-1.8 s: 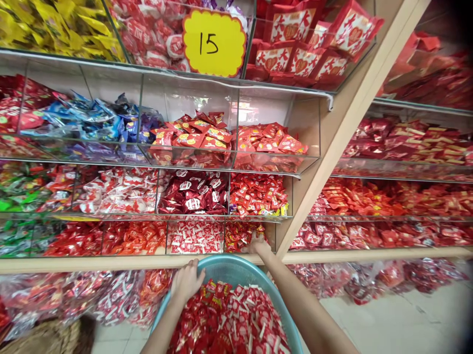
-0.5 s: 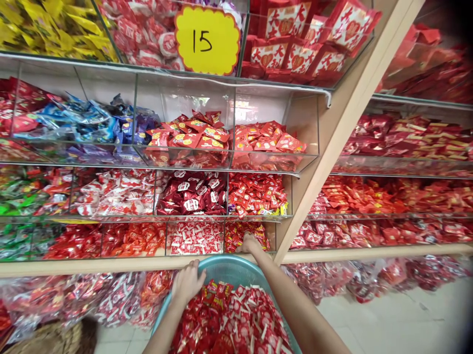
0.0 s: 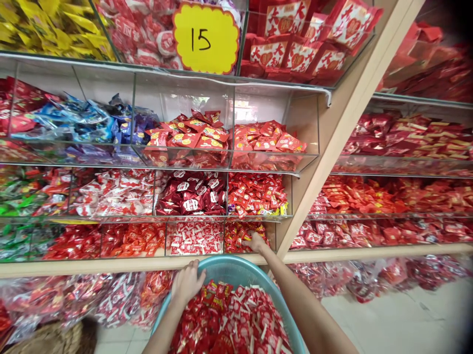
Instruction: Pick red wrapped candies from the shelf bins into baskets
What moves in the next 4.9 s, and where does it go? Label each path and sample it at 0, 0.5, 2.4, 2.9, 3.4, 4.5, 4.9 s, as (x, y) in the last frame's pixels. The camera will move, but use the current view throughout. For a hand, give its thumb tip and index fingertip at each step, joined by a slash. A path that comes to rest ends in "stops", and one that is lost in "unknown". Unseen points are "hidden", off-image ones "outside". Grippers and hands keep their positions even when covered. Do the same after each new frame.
handful of red and gold candies: (249, 238) (257, 236) (227, 289) (228, 284) (228, 279) (232, 279) (232, 281)
right hand: (243, 244)/(246, 234) (252, 229)/(254, 229) (219, 289)/(221, 286) unknown

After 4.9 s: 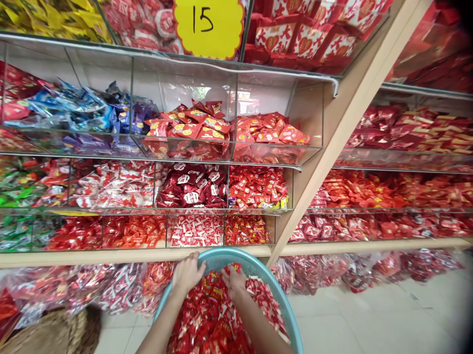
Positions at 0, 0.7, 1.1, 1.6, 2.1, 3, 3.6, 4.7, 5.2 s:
handful of red and gold candies: (231, 271) (230, 277) (226, 276) (228, 280) (222, 280) hidden hidden hidden hidden
right hand: (226, 261)/(228, 263) (221, 271)/(226, 273) (220, 268)/(223, 270) (221, 279)/(222, 275) (216, 277)/(213, 276) (225, 271)/(222, 268) (230, 269)/(233, 266) (232, 241)/(244, 226) (236, 242)/(243, 228)

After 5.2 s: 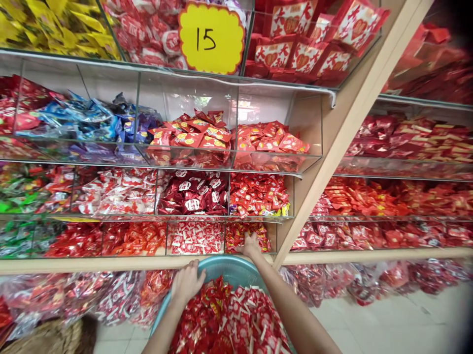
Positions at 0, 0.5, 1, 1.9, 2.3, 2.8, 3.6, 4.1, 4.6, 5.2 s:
handful of red and gold candies: hidden hidden (245, 242) (247, 239) (252, 238) (221, 273) (231, 278) hidden hidden hidden
right hand: (237, 250)/(244, 235) (237, 250)/(244, 237) (240, 246)/(244, 241) (242, 239)/(245, 242) (247, 232)/(249, 237) (215, 277)/(215, 278) (232, 282)/(230, 283) unknown

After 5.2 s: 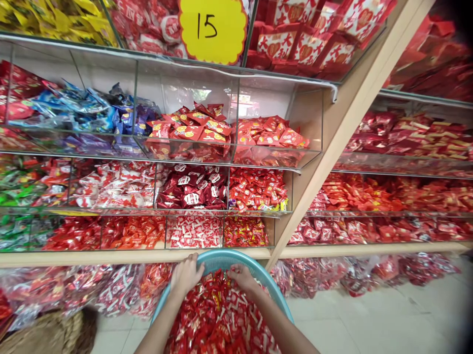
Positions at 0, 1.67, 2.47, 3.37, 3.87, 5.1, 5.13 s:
right hand: (228, 272)/(230, 269) (234, 264)/(233, 264) (222, 269)/(222, 260) (251, 235)/(257, 228) (249, 237)/(258, 229) (239, 245)/(252, 232) (239, 246)/(252, 232)

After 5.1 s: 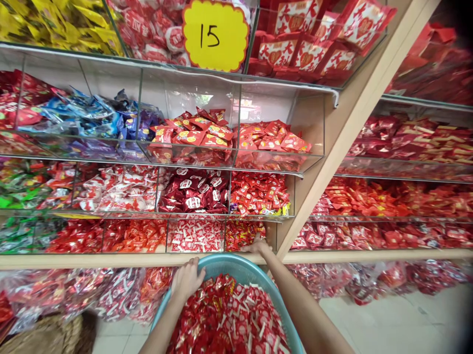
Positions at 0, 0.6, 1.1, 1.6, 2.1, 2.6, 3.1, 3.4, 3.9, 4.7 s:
handful of red and gold candies: hidden (254, 240) (258, 234) (260, 235) (259, 246) (223, 278) (220, 286) (228, 283) (229, 270) (233, 277)
right hand: (241, 250)/(253, 236) (248, 246)/(255, 237) (254, 236)/(258, 231) (255, 231)/(258, 230) (253, 245)/(255, 242) (220, 286)/(224, 280) (214, 288)/(219, 283) (223, 281)/(229, 279) (222, 267)/(227, 269) (233, 268)/(231, 271)

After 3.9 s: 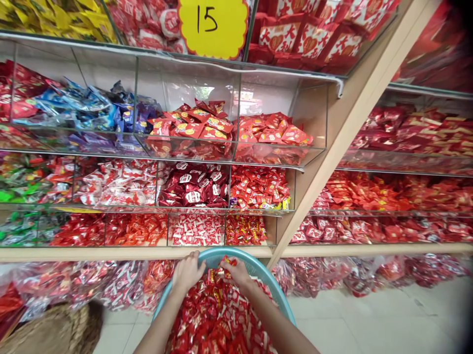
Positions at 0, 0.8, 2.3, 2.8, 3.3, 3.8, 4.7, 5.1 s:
right hand: (222, 260)/(227, 262) (233, 260)/(231, 264) (227, 263)/(231, 264) (232, 277)/(233, 273) (220, 295)/(224, 284) (233, 275)/(233, 271) (233, 269)/(234, 268) (229, 272)/(229, 275)

